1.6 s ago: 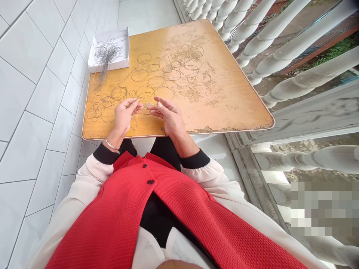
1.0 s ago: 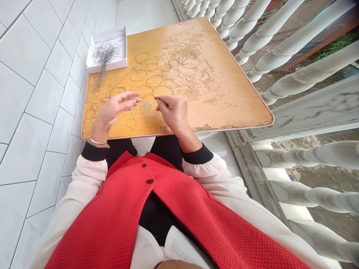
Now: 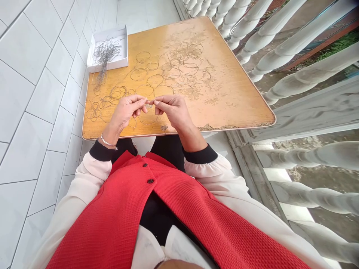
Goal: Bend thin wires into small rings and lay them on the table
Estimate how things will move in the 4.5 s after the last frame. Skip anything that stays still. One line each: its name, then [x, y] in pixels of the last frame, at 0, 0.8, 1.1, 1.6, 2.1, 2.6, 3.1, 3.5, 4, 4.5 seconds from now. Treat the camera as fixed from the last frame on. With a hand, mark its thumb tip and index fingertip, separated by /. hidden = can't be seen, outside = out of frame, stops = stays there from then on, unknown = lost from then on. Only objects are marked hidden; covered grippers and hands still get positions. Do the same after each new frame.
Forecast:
thin dark wire ring: [149, 108] [148, 112] [149, 111] [148, 112] [147, 105] [145, 103] [142, 107] [143, 103] [146, 92] [145, 70]
left hand: [149, 98]/[148, 104] [144, 105]/[146, 106] [149, 105]/[145, 109] [148, 98]/[145, 106] [140, 94]/[145, 104] [137, 91]/[144, 99] [134, 94]/[142, 100] [139, 89]/[144, 96] [143, 79]/[143, 90] [138, 65]/[140, 75]
right hand: [151, 101]/[150, 106] [149, 107]/[146, 110] [148, 105]/[148, 111] [148, 105]/[147, 109] [154, 96]/[152, 105] [149, 102]/[146, 107] [139, 112]/[142, 118] [143, 113]/[145, 119] [147, 100]/[149, 105] [148, 66]/[150, 76]

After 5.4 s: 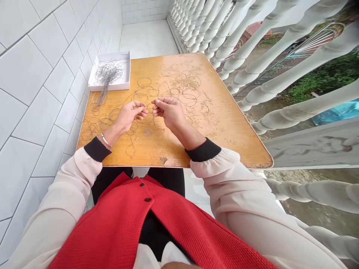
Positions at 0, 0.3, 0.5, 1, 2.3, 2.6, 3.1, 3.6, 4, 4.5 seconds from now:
thin dark wire ring: [149, 103] [145, 102] [147, 100] [143, 101] [149, 111] [147, 111] [150, 110] [146, 106] [144, 104] [156, 113]
left hand: [144, 107]/[145, 107] [142, 106]/[143, 104] [141, 103]/[141, 101] [139, 100]/[141, 105] [143, 111]/[143, 116] [145, 118]/[144, 122] [148, 116]/[148, 121] [140, 105]/[141, 110] stops
right hand: [153, 100]/[153, 104] [149, 104]/[150, 105] [152, 100]/[151, 98] [147, 98]/[148, 98] [155, 81]/[150, 94] [142, 97]/[146, 104] [149, 101]/[152, 104] [152, 94]/[152, 100] [146, 104]/[149, 107] [151, 99]/[152, 104]

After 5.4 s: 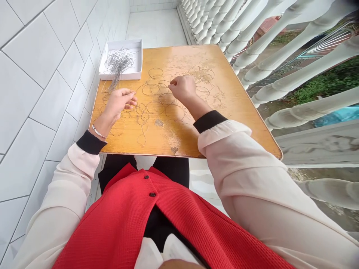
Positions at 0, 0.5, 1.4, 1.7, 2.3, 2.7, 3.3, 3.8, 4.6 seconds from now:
thin dark wire loop: [167, 89] [163, 88] [157, 98] [155, 96] [159, 96] [160, 95] [161, 95] [157, 94] [155, 99]
left hand: [134, 92]/[135, 96] [154, 87]/[152, 94] [150, 97]/[150, 100] [154, 102]/[153, 104] [156, 101]/[156, 102] [155, 99]/[155, 100] [155, 99]/[154, 101] [150, 100]/[151, 102] [151, 100]/[150, 101]
right hand: [172, 87]/[169, 89] [170, 85]/[169, 87] [162, 94]/[163, 92] [154, 93]/[153, 89] [156, 92]/[163, 94] [159, 92]/[166, 94] [163, 88]/[166, 90] [159, 92]/[159, 93] [158, 94]/[156, 98]

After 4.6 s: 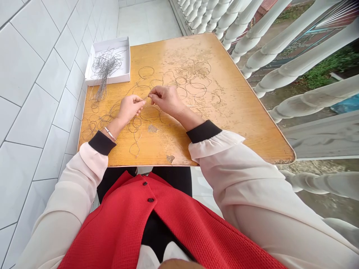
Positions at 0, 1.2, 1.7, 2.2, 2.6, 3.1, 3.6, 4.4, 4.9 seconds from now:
thin dark wire loop: [148, 101] [145, 98] [146, 100] [145, 101] [145, 101] [143, 101] [144, 101] [144, 100] [148, 92]
left hand: [143, 102]/[142, 104] [142, 97]/[140, 104] [144, 100]/[145, 97] [141, 101]/[142, 100] [143, 98]/[143, 104] [141, 98]/[142, 103] [142, 97]/[145, 101] [141, 98]/[145, 93] [141, 89]/[141, 88]

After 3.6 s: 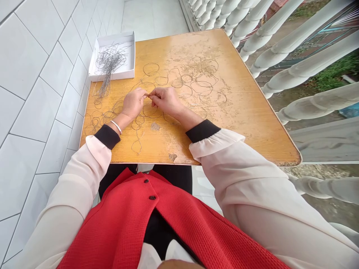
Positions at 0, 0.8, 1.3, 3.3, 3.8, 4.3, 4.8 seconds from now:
thin dark wire loop: [148, 99] [148, 98] [152, 89] hidden [162, 98] stops
left hand: [146, 94]/[149, 98] [145, 95]/[149, 90] [146, 86]/[145, 85] [129, 89]/[132, 88] [133, 96]/[136, 94] [140, 96]/[143, 94] [148, 92]/[153, 91]
right hand: [149, 96]/[147, 100] [150, 97]/[147, 99] [158, 88]/[156, 91] unknown

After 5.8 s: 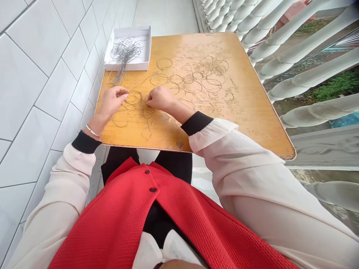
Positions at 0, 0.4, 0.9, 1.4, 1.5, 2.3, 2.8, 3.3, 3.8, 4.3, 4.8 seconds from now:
tangled thin dark wire strand: [147, 112] [146, 111] [150, 108] [146, 108] [147, 107] [155, 102] [159, 101] [176, 93] [182, 88] [181, 92] [146, 116]
left hand: [127, 96]/[130, 94] [138, 105]/[140, 103] [149, 93]/[157, 95] [123, 94]/[129, 96] [123, 96]/[128, 98] [153, 99]/[153, 98] [149, 97]/[152, 95] [167, 94]/[168, 92] [167, 93]/[169, 90] [162, 103]/[166, 100] [125, 107]/[130, 106]
right hand: [150, 101]/[149, 103] [153, 101]/[151, 102] [162, 95]/[157, 97] [156, 100]/[152, 102] [158, 98]/[155, 98] [163, 98]/[165, 97] [172, 99]/[172, 93] [184, 88]/[186, 88] [187, 84]/[190, 87] [188, 88]/[191, 93] [165, 114]/[167, 118]

